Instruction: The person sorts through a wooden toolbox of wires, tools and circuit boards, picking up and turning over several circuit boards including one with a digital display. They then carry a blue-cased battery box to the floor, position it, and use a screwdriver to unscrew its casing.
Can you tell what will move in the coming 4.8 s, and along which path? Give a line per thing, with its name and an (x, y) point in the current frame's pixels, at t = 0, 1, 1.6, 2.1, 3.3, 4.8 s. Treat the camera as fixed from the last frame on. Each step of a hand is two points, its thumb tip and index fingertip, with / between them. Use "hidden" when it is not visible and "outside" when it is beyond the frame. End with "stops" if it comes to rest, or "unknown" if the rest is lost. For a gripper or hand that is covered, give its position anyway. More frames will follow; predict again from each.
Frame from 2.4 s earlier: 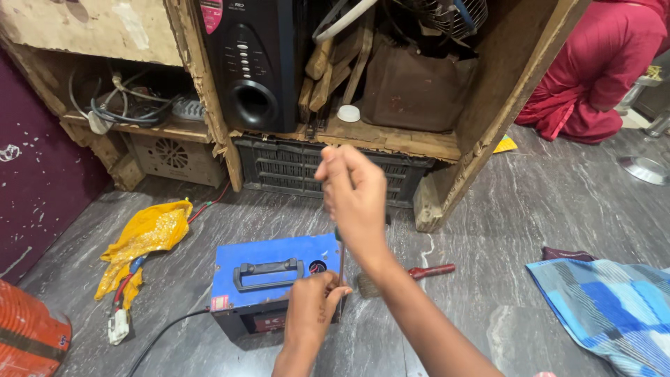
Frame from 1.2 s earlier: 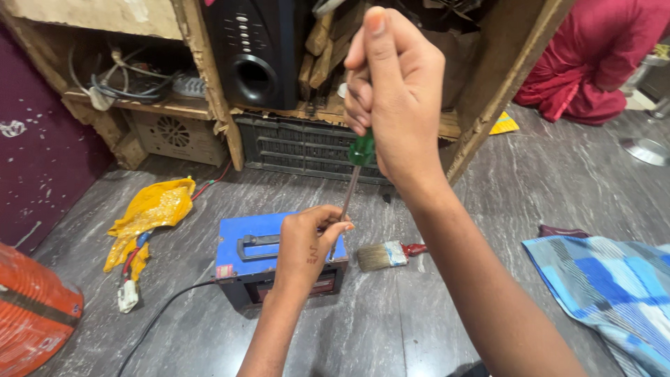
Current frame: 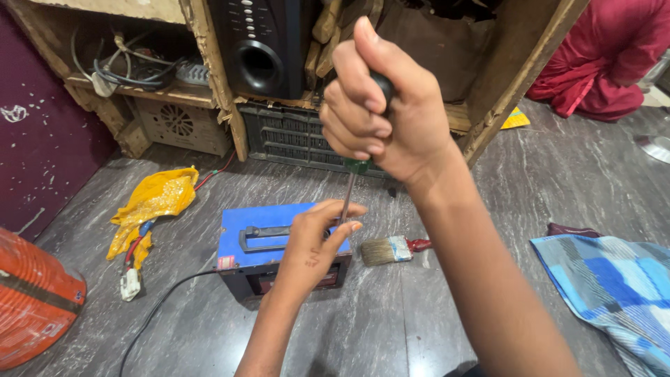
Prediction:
green-handled screwdriver: (355, 171) (361, 165) (379, 151) (356, 181) (367, 142) (366, 144)
left hand: (356, 221)/(351, 209) (357, 218)/(342, 219) (355, 214)/(350, 199) (359, 219)/(355, 208) (353, 196)/(353, 184) (355, 194)/(354, 184)
right hand: (383, 4)/(375, 90) outside/(371, 70) (447, 3)/(407, 42) (393, 81)/(346, 109) (432, 33)/(374, 84) (441, 21)/(377, 81)

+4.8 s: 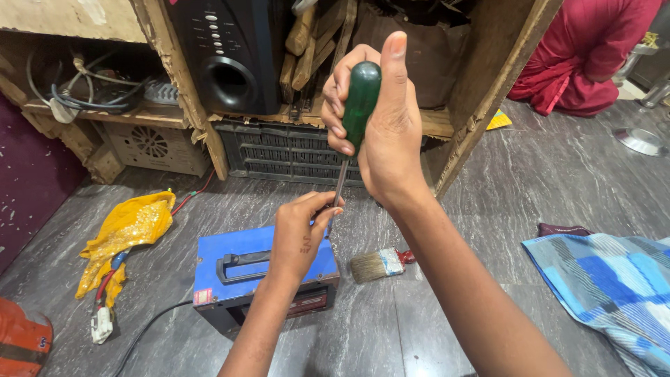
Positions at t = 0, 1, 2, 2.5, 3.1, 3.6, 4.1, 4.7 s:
green-handled screwdriver: (347, 159) (350, 154) (351, 154) (352, 153) (352, 154) (354, 153) (342, 140) (338, 141)
right hand: (413, 30)/(351, 95) (423, 20)/(356, 89) (426, 25)/(358, 91) (429, 20)/(361, 89) (434, 23)/(364, 91) (438, 23)/(367, 89) (395, 17)/(338, 78) (332, 25)/(325, 44)

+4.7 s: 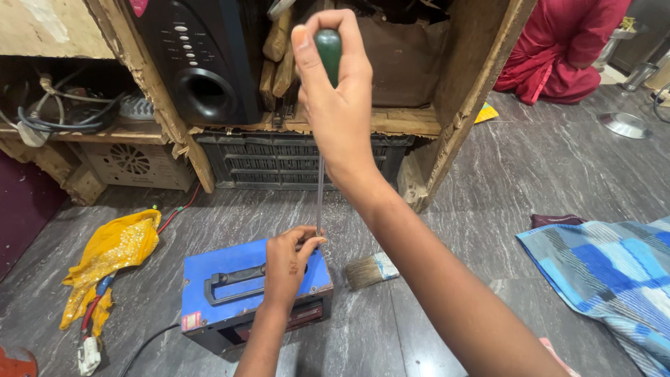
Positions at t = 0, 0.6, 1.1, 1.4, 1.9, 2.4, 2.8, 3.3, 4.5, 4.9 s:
green-handled screwdriver: (322, 149) (309, 137) (318, 153) (318, 146) (330, 134) (329, 136) (316, 141) (312, 150) (343, 145) (318, 150)
left hand: (332, 224)/(330, 216) (334, 227)/(322, 226) (330, 225)/(324, 215) (336, 221)/(339, 207) (344, 216)/(339, 199) (345, 216)/(336, 203) (342, 220)/(330, 212) (340, 218)/(337, 210) (343, 214)/(336, 205) (342, 219)/(342, 210)
right hand: (304, 32)/(300, 51) outside/(295, 55) (331, 23)/(294, 64) (316, 1)/(318, 71) (328, 3)/(332, 63) outside/(338, 48) outside/(302, 48) (311, 3)/(294, 47) (332, 9)/(331, 44) (284, 59)/(320, 100)

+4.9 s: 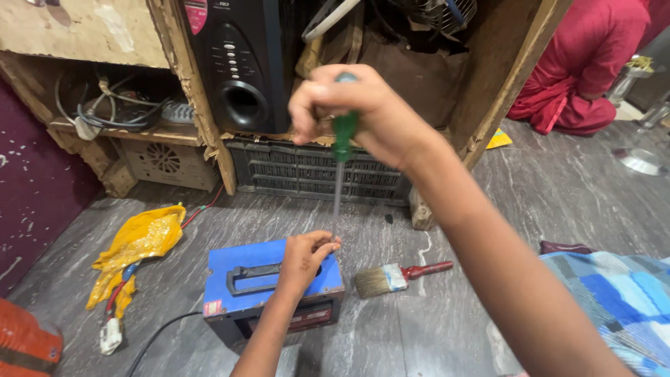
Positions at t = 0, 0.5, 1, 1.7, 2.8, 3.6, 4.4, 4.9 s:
green-handled screwdriver: (341, 159) (351, 153) (310, 160) (180, 175) (178, 172) (183, 171) stops
left hand: (357, 225)/(357, 218) (360, 224)/(353, 216) (301, 210)/(294, 196) (223, 239)/(222, 225) (222, 240)/(224, 228) (224, 242)/(227, 231) stops
right hand: (322, 77)/(349, 114) (368, 19)/(361, 79) (290, 69)/(305, 89) (62, 95)/(126, 100) (74, 90)/(92, 77) (72, 87)/(92, 86) (76, 90)/(90, 85) (84, 87)/(103, 78)

